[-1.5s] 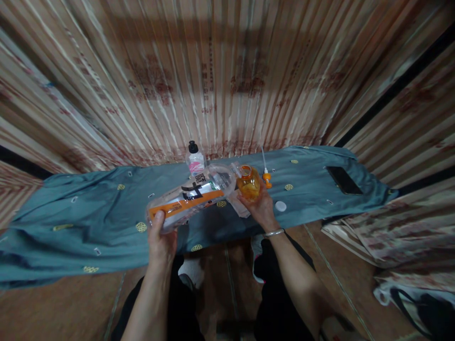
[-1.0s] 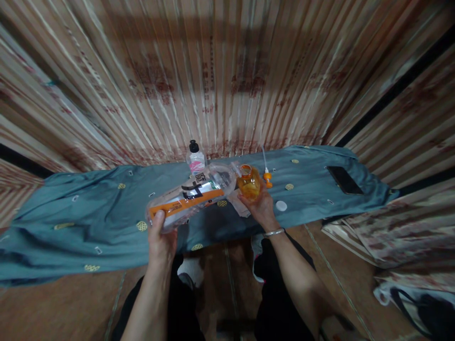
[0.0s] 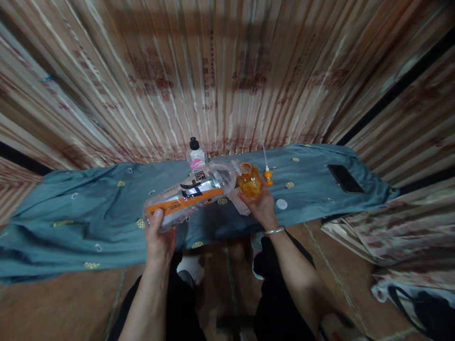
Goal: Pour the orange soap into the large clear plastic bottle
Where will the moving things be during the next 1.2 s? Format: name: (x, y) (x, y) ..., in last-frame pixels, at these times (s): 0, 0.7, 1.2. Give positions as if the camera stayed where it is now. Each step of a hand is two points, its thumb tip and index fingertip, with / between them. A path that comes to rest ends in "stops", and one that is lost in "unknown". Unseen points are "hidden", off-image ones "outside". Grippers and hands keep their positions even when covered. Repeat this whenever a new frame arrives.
left hand: (164, 205)/(167, 198) (170, 212)/(165, 197) (173, 218)/(163, 202)

